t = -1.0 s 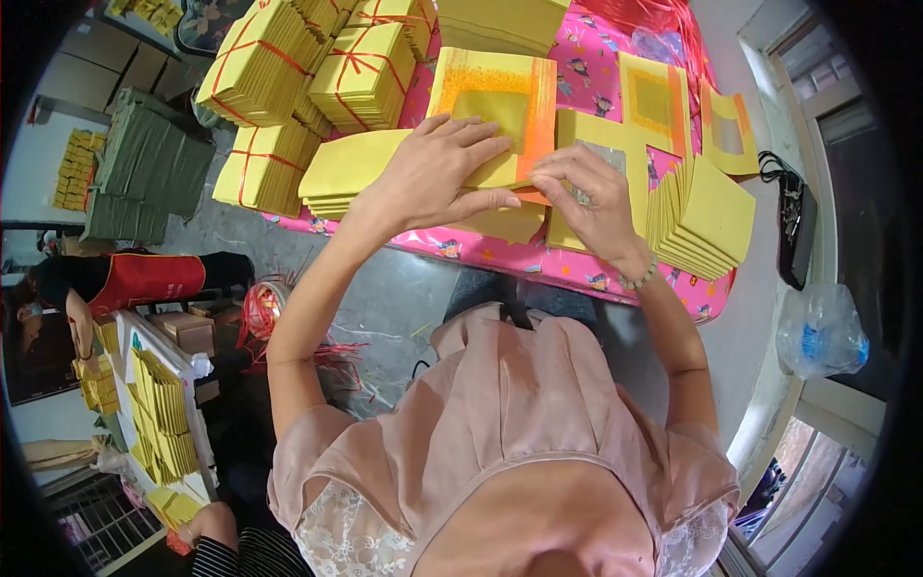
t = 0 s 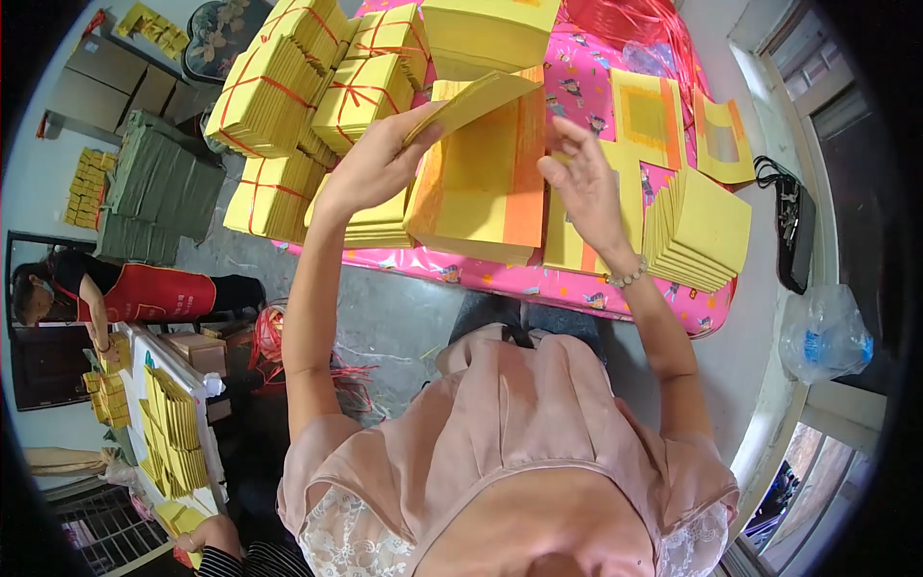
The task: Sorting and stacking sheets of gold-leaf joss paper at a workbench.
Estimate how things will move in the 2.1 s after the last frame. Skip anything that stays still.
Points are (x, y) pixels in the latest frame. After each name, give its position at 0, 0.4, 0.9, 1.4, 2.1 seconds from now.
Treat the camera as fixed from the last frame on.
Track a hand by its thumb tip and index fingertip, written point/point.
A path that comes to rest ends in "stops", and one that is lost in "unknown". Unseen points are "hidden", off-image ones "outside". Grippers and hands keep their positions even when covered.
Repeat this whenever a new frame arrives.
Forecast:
sheaf of yellow gold-leaf joss paper: (473, 104) (511, 139) (521, 162) (538, 174) (542, 179)
left hand: (439, 129)/(456, 106) (488, 218)/(503, 192) (513, 229)/(498, 187) (513, 186)/(491, 136) (507, 187)/(499, 156)
right hand: (539, 164)/(552, 123) (517, 185)/(554, 98) (535, 219)/(520, 172) (546, 192)/(545, 157) (551, 187)/(556, 148)

